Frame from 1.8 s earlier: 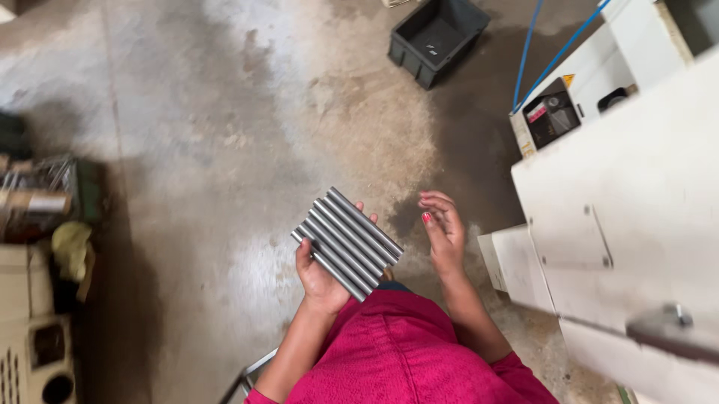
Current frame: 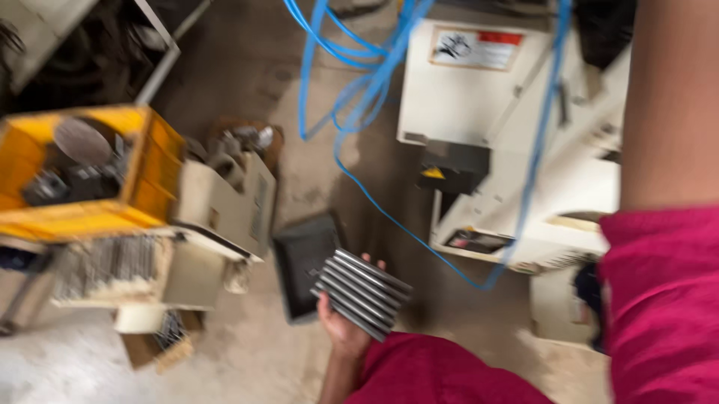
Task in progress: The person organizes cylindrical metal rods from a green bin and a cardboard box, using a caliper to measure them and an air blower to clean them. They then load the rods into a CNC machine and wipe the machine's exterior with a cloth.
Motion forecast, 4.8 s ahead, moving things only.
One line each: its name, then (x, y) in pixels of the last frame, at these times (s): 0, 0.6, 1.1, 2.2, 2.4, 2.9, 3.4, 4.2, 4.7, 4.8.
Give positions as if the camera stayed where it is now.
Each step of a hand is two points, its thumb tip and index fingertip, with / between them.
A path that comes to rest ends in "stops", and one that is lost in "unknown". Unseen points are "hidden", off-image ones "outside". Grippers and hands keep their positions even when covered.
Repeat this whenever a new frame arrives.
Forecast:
bundle of steel rods: (362, 294) (343, 263) (356, 255) outside outside outside outside outside outside outside
left hand: (319, 291)/(348, 256) (305, 262)/(330, 236) (326, 236)/(356, 220) outside outside outside outside outside outside outside

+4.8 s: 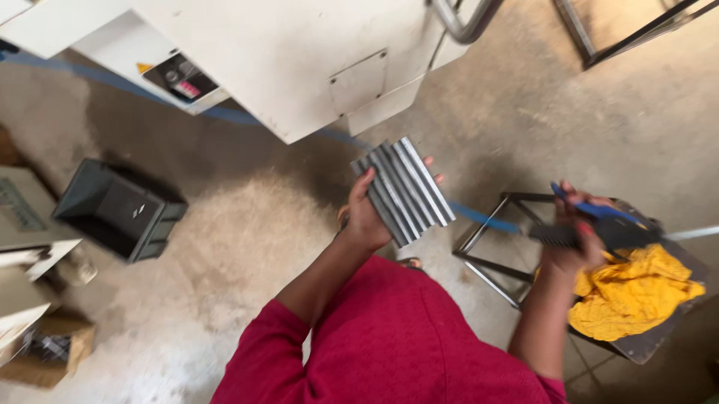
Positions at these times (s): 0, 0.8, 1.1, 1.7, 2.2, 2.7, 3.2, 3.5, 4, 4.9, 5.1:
bundle of steel rods: (402, 191) (432, 172) (428, 170) (425, 173) (421, 187) (411, 188) (404, 183) (408, 184) (451, 199) (504, 55) (541, 18)
air blow gun with blue hose: (601, 228) (478, 277) (489, 261) (479, 256) (477, 238) (472, 259) (461, 276) (497, 258) (513, 275) (621, 103) outside
left hand: (371, 168)/(413, 149) (398, 146)/(440, 132) (395, 144)/(437, 130) (395, 152)/(432, 134) (394, 164)/(434, 149) (377, 162)/(419, 148) (364, 160)/(405, 143) (367, 160)/(408, 145) (413, 172)/(454, 160) (478, 18)/(507, 15) outside
right hand: (577, 230)/(586, 206) (464, 294)/(475, 279) (470, 283)/(484, 274) (477, 265)/(494, 256) (461, 259)/(483, 245) (450, 285)/(479, 271) (455, 284)/(485, 273) (476, 286)/(496, 277) (502, 299)/(514, 285) (618, 110)/(597, 100) outside

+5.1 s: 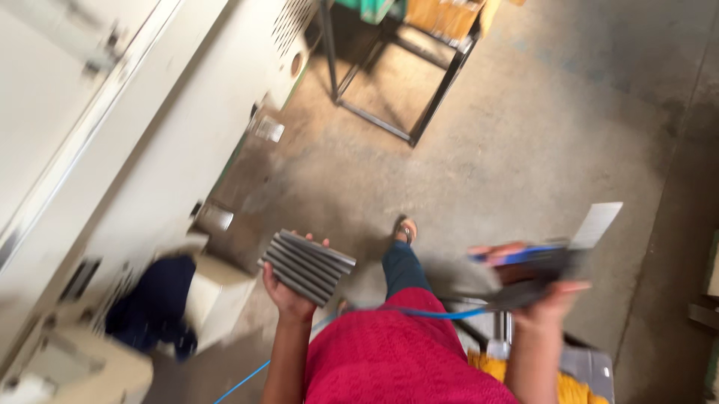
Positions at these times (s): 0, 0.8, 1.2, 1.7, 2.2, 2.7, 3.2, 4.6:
bundle of steel rods: (307, 267) (337, 103) (319, 65) (343, 85) (372, 143) (372, 180) (364, 214) (370, 228)
air blow gun with blue hose: (537, 273) outside (486, 28) (477, 10) (464, 1) outside outside outside
left hand: (263, 260)/(291, 232) (299, 99)/(313, 79) (285, 68)/(292, 47) (314, 93)/(312, 73) (350, 159)/(338, 139) (354, 203)/(340, 177) (346, 240)/(334, 210) (352, 256)/(338, 230)
right hand: (578, 293)/(506, 265) outside (482, 26)/(502, 40) (469, 10)/(495, 10) outside/(488, 2) outside outside outside

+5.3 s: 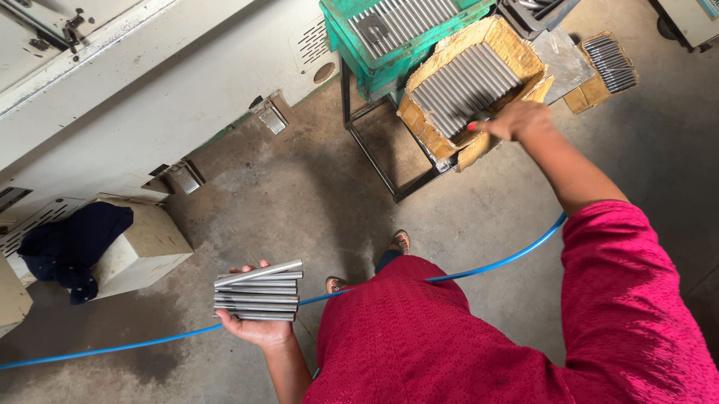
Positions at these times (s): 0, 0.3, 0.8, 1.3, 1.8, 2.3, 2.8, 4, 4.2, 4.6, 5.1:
bundle of steel rods: (257, 292) (261, 292) (261, 295) (260, 301) (267, 295) (265, 301) (272, 281) (272, 285) (272, 279) (284, 274) (332, 212)
air blow gun with blue hose: (483, 119) (521, 94) (468, 117) (477, 109) (494, 104) (489, 102) (465, 125) (459, 127) (460, 130) (466, 121) (545, 241)
left hand: (216, 310)/(228, 276) (222, 310)/(233, 274) (222, 313)/(234, 278) (219, 321)/(229, 286) (228, 313)/(239, 278) (227, 320)/(238, 285) (233, 296)/(246, 264) (230, 294)/(247, 262) (231, 290)/(248, 257) (243, 276)/(264, 246) (295, 197)/(324, 177)
right hand: (468, 130)/(512, 139) (499, 105)/(545, 107) (448, 131)/(488, 128) (461, 123)/(501, 115) (474, 119)/(514, 115) (472, 116)/(511, 104) (451, 136)/(491, 133) (442, 141)/(474, 123) (443, 140)/(475, 124) (449, 131)/(483, 131) (579, 224)/(563, 225)

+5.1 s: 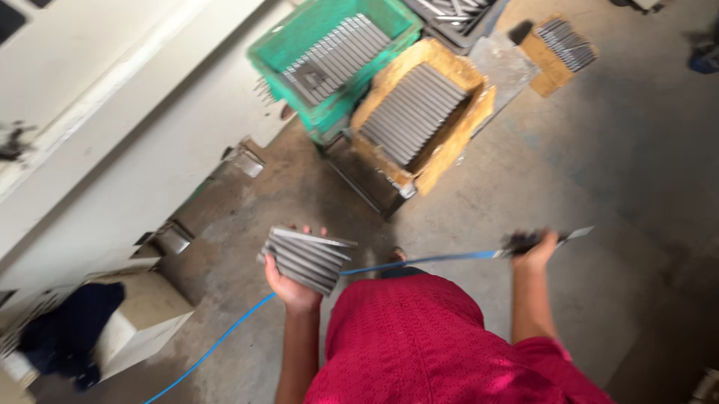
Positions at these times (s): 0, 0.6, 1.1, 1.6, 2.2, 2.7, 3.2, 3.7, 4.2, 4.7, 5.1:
bundle of steel rods: (307, 259) (418, 120) (431, 105) (432, 102) hidden hidden hidden hidden hidden hidden hidden
air blow gun with blue hose: (530, 241) (500, 271) (492, 276) (500, 265) (497, 233) (388, 212) outside outside outside hidden hidden
left hand: (267, 253)/(292, 226) (390, 96)/(414, 87) (411, 81)/(427, 79) (407, 77)/(417, 86) (378, 141)/(392, 132) (371, 252)/(365, 248) outside outside outside (182, 340)/(196, 337) (148, 317)/(162, 309)
right hand: (559, 219)/(545, 222) (515, 248)/(504, 253) (508, 254)/(497, 265) (513, 242)/(501, 253) (509, 212)/(502, 210) (376, 222)/(372, 189) (244, 316)/(227, 299) (227, 336)/(214, 320) (250, 318)/(242, 298) (302, 278)/(298, 256) (275, 248)/(277, 227)

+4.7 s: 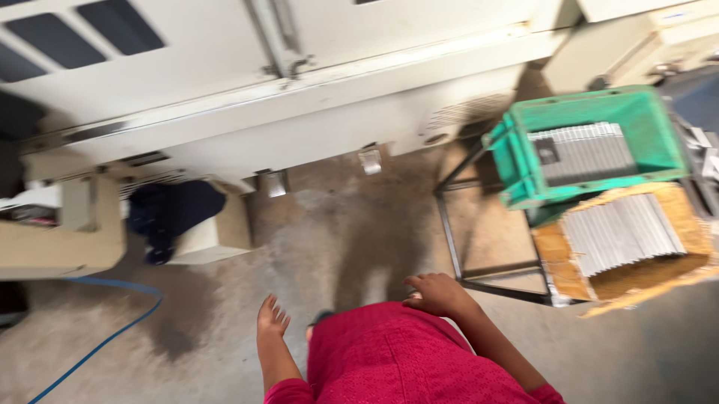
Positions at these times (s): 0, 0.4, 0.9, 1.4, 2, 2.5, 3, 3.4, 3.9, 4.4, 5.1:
green plastic bin: (586, 148) (586, 148) (586, 148) (586, 148) (586, 148) (586, 148) (586, 148) (580, 145) (573, 150) (571, 152) (563, 158)
left hand: (266, 285)/(270, 287) (248, 246)/(257, 245) (437, 137)/(444, 134) (507, 135)/(518, 129) (494, 136)/(505, 136) (490, 139)/(501, 139) (491, 138)/(503, 138) (490, 134)/(501, 135) (489, 136)/(501, 136) (493, 135)/(505, 135) (495, 138)/(505, 137)
right hand: (405, 306)/(407, 282) (399, 265)/(405, 246) (481, 234)/(491, 219) (640, 242)/(663, 247) (583, 267)/(584, 257) (575, 264)/(591, 269) (588, 259)/(611, 275) (627, 276)/(617, 283) (655, 284)/(636, 279) (641, 271)/(633, 277) (645, 262)/(641, 264)

